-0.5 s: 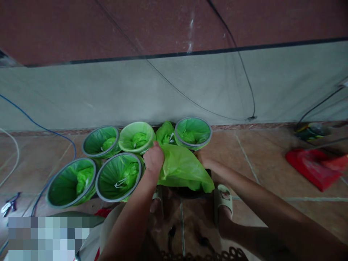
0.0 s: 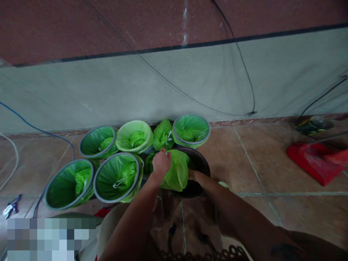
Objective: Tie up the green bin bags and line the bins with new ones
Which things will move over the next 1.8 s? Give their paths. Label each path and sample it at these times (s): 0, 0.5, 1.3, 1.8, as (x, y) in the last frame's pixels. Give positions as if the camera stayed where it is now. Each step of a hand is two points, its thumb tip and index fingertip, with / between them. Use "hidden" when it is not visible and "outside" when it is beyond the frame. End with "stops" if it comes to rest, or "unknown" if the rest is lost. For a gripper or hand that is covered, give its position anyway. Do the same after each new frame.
green plastic bin bag: (175, 170) (184, 177) (192, 174) (188, 169)
left hand: (170, 154)/(166, 153) (183, 161)/(180, 161) (166, 166)/(171, 160) (172, 169)/(175, 162)

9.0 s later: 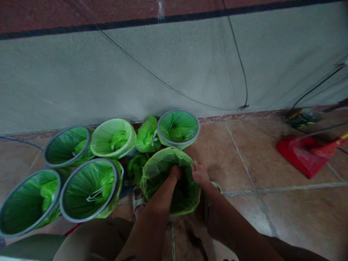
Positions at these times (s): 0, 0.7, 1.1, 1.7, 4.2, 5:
green plastic bin bag: (171, 181) (176, 186) (179, 184) (183, 179) (182, 188) (182, 189)
dark round waste bin: (172, 184) (176, 188) (179, 186) (183, 181) (182, 190) (182, 191)
left hand: (183, 166)/(183, 170) (176, 154)/(178, 153) (169, 156)/(171, 148) (176, 144)/(174, 148) (170, 162)/(170, 157) (152, 178)/(153, 179)
right hand: (191, 164)/(189, 162) (187, 158)/(185, 157) (198, 163)/(196, 165) (196, 147)/(194, 150) (189, 159)/(187, 152) (179, 156)/(178, 156)

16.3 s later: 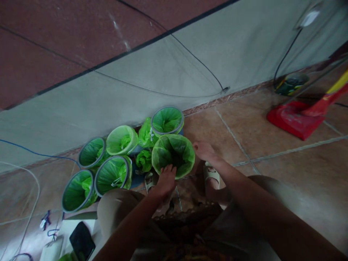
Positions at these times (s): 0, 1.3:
green plastic bin bag: (173, 156) (175, 163)
left hand: (177, 180)/(177, 168) (167, 176)/(170, 166)

